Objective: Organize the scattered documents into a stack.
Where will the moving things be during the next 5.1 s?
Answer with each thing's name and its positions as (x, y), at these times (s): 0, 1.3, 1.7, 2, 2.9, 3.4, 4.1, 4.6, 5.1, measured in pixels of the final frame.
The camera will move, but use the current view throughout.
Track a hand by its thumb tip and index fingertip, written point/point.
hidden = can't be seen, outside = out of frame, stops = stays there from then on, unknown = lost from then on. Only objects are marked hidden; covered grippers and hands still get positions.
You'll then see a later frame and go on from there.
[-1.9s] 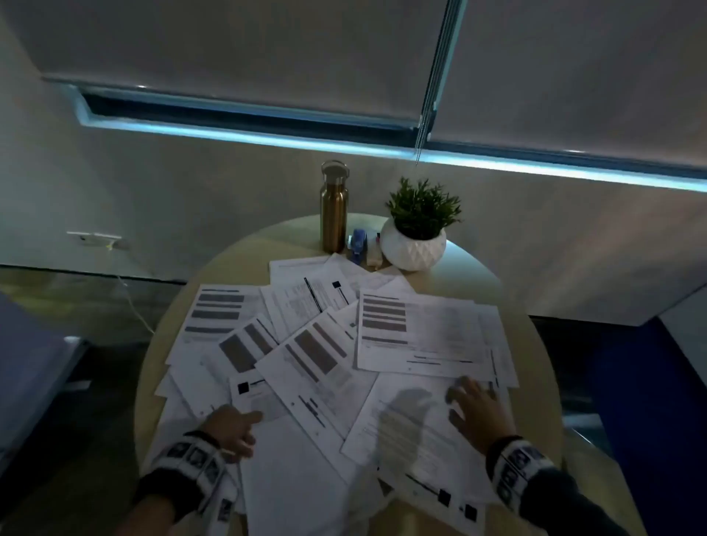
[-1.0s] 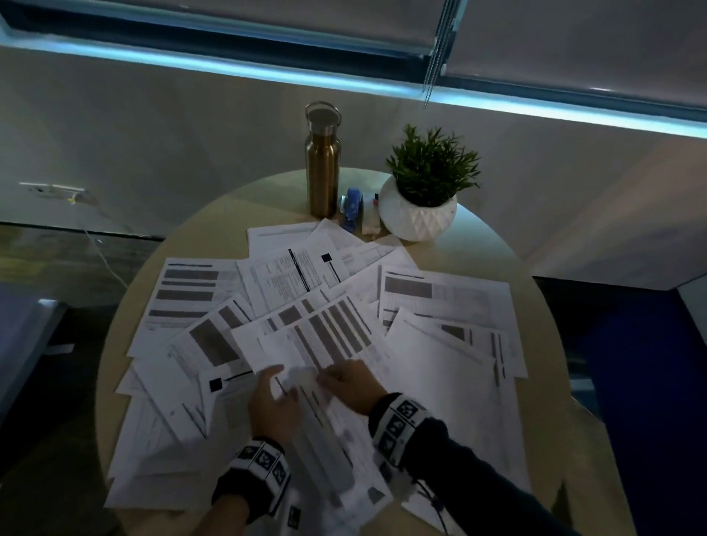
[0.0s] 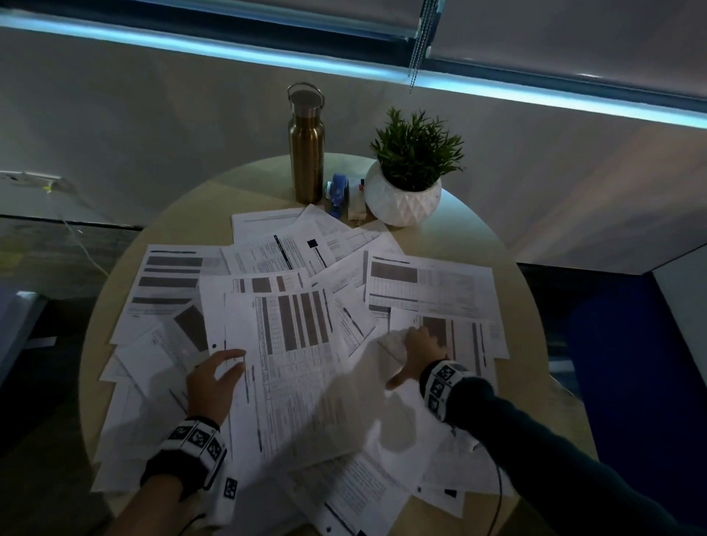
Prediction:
stack of printed papers: (293, 378) (371, 343) (325, 322) (320, 330) (90, 382) (88, 406) (86, 439) (298, 376) (303, 382)
form with thick gray stripes: hidden hidden hidden hidden (352, 373) (326, 385) (283, 406) hidden hidden
left hand: (240, 365)/(243, 353) (327, 363)/(322, 323) (289, 321)/(285, 307) (280, 324)/(238, 291) (111, 403)/(95, 397) unknown
right hand: (386, 386)/(410, 338) (396, 275)/(393, 262) (392, 303)/(449, 270) (368, 339)/(373, 318) (366, 379)/(404, 347) unknown

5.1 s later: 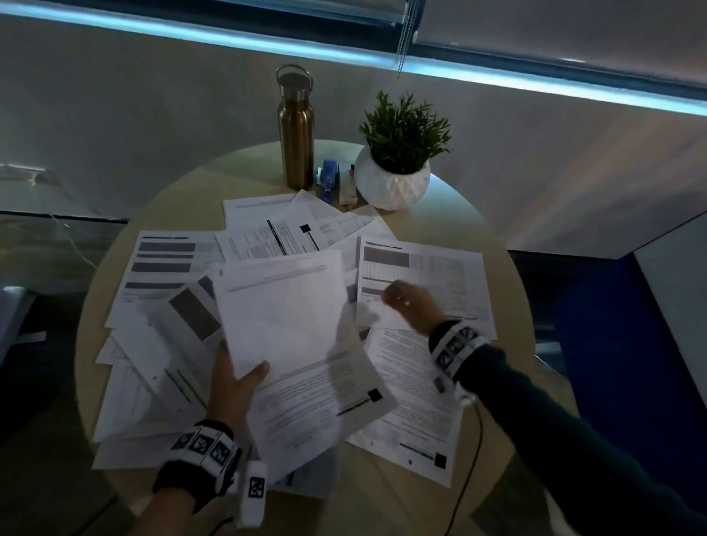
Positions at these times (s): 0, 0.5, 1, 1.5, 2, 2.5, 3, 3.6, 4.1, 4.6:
stack of printed papers: (298, 356) (285, 357) (279, 361) (283, 362) (268, 365) (277, 352) (312, 310) (204, 357) (132, 387) (142, 390)
form with gray block and lines: (429, 285) (410, 271) (451, 267) (428, 364) (401, 387) (354, 403) (265, 444) hidden hidden hidden
form with gray block and lines: hidden hidden hidden hidden hidden hidden hidden (368, 313) (385, 323) (306, 384)
left hand: (268, 363)/(247, 333) (258, 374)/(236, 349) (252, 378)/(233, 353) (253, 371)/(212, 333) (238, 376)/(193, 334) (272, 347)/(276, 328) (272, 325)/(218, 286) (182, 378)/(163, 358) (153, 415)/(151, 404) (158, 420)/(161, 402)
right hand: (388, 298)/(385, 299) (431, 279)/(427, 246) (479, 299)/(497, 301) (415, 384)/(455, 385) (411, 398)/(434, 392) (405, 349)/(409, 351) (372, 331)/(381, 314) (385, 304)/(364, 270) (390, 296)/(387, 281) (330, 386)/(344, 390)

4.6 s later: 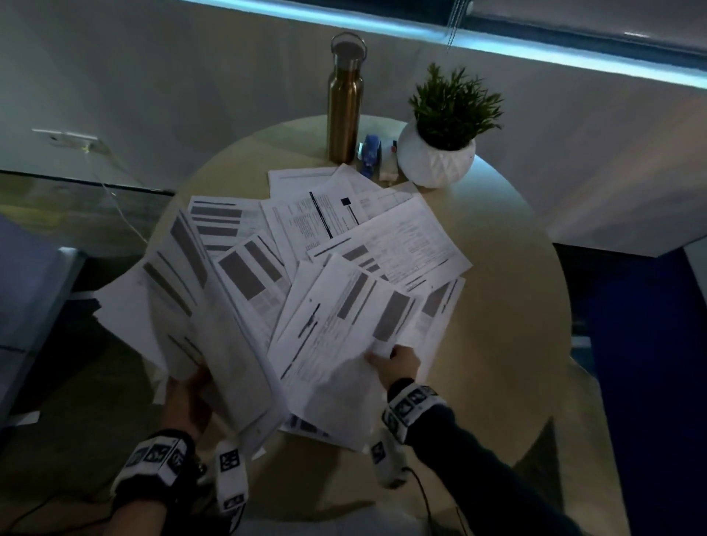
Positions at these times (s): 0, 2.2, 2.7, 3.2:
stack of printed papers: (199, 337) hidden hidden (225, 309)
form with gray block and lines: (342, 348) hidden hidden (403, 276)

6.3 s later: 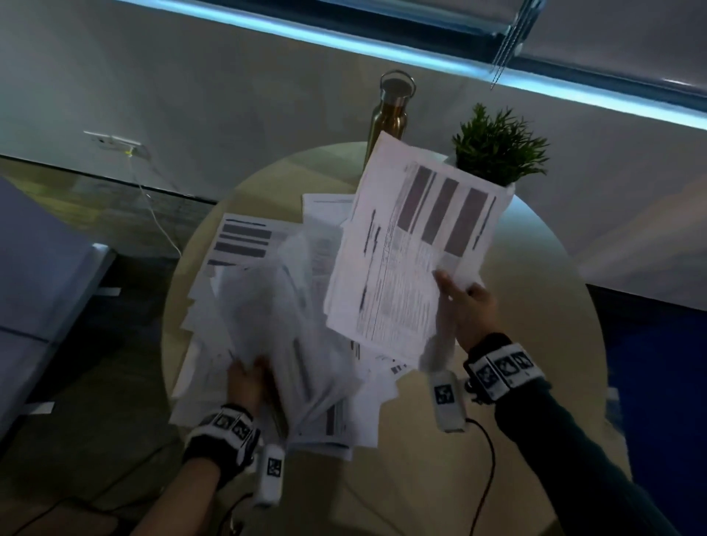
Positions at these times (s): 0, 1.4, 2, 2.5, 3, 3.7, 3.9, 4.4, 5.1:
stack of printed papers: (411, 252) (491, 394) stops
bundle of printed forms: hidden (280, 349) (277, 356) (269, 342) (326, 323) (291, 348) (274, 344) (328, 351) (292, 319)
form with four dark bars: (245, 243) (245, 243) (245, 243) (245, 243) (245, 243) (253, 252) (286, 232) hidden hidden
left hand: (266, 357)/(263, 357) (262, 379)/(215, 374) (226, 371)/(213, 385) (224, 350)/(217, 341) (277, 319)/(277, 307) (257, 364)/(255, 357) (245, 370)/(212, 345) (293, 347)/(282, 337) (267, 332)/(247, 307)
right hand: (434, 271)/(435, 280) (361, 307)/(367, 278) (370, 308)/(366, 309) (374, 291)/(365, 286) (326, 260)/(330, 261) (304, 245)/(303, 237) (336, 245)/(334, 240) (360, 344)/(367, 339) (399, 281)/(399, 280)

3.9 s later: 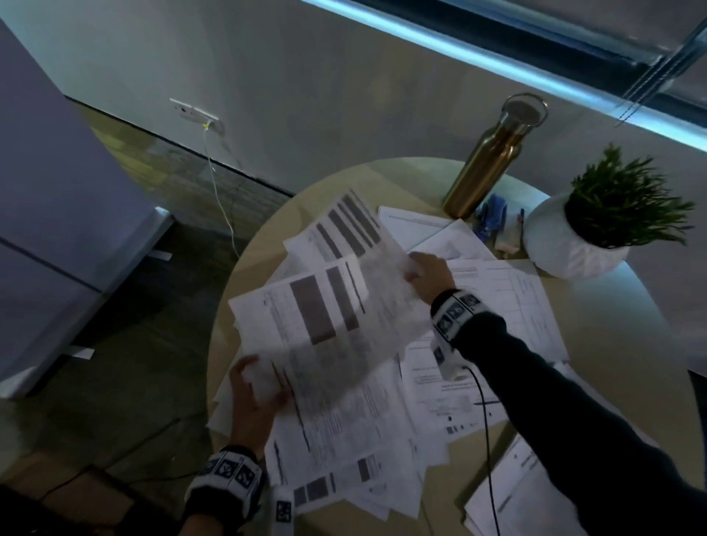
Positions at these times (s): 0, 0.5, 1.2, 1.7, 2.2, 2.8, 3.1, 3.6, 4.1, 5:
bundle of printed forms: (326, 370) (382, 392) (352, 351) (333, 357) (344, 359) (338, 351) (303, 350) (293, 342) (372, 368) (333, 393)
text letter with black logo: (453, 370) (453, 370) (453, 370) (449, 343) (538, 309) (345, 363) hidden hidden hidden hidden
form with thin dark stripes: hidden hidden hidden hidden hidden (542, 499) (542, 499) (542, 499) (542, 499) (451, 393)
left hand: (291, 392)/(263, 357) (345, 379)/(332, 361) (325, 360)/(307, 327) (297, 378)/(285, 353) (311, 371)/(301, 346) (300, 375)/(292, 345) (276, 387)/(268, 356) (285, 389)/(276, 373) (328, 373)/(321, 349) (296, 404)/(288, 383)
right hand: (410, 274)/(407, 266) (421, 396)/(427, 389) (484, 338)/(481, 335) (472, 351)/(486, 346) (524, 339)/(522, 336) (401, 361)/(435, 334) (395, 388)/(416, 375) (395, 415)/(433, 407) (436, 393)/(425, 392) (436, 338)/(433, 318)

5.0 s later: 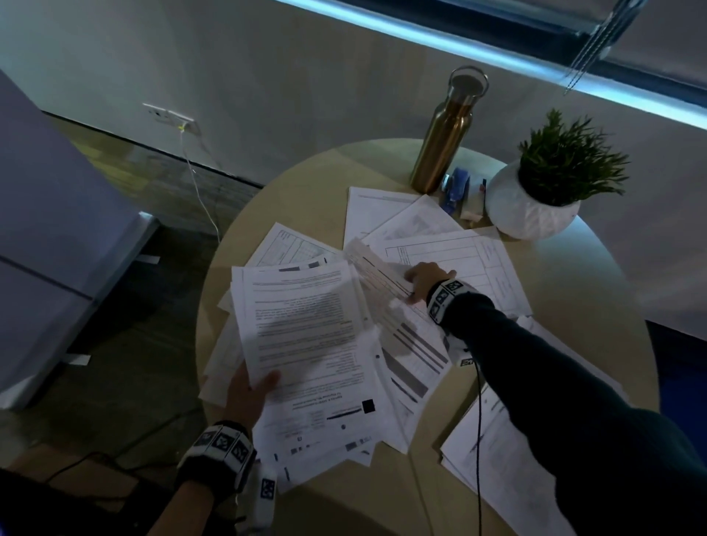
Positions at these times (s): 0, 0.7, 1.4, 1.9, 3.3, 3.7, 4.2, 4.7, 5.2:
bundle of printed forms: (315, 359) (311, 354) (286, 364) (272, 374) (325, 349) (308, 328) (292, 378) (286, 366) (277, 364)
form with thin dark stripes: (400, 326) (462, 332) (449, 360) (410, 341) (335, 389) hidden hidden hidden hidden
sheet with blank table grid: (470, 265) (470, 265) (470, 265) (470, 265) (470, 265) (470, 265) (441, 287) (416, 275) (441, 287)
left hand: (280, 370)/(272, 353) (267, 362)/(265, 350) (244, 378)/(241, 366) (238, 385)/(227, 377) (295, 347)/(280, 327) (301, 363)/(286, 339) (261, 373)/(247, 363) (259, 372)/(253, 367) (259, 366)/(251, 364)
right hand: (408, 303)/(405, 285) (497, 334)/(513, 322) (494, 296)/(486, 298) (410, 317)/(425, 278) (374, 357)/(375, 354) (356, 350)/(368, 324) (435, 274)/(418, 237) (408, 259)/(395, 247) (413, 250)/(413, 263)

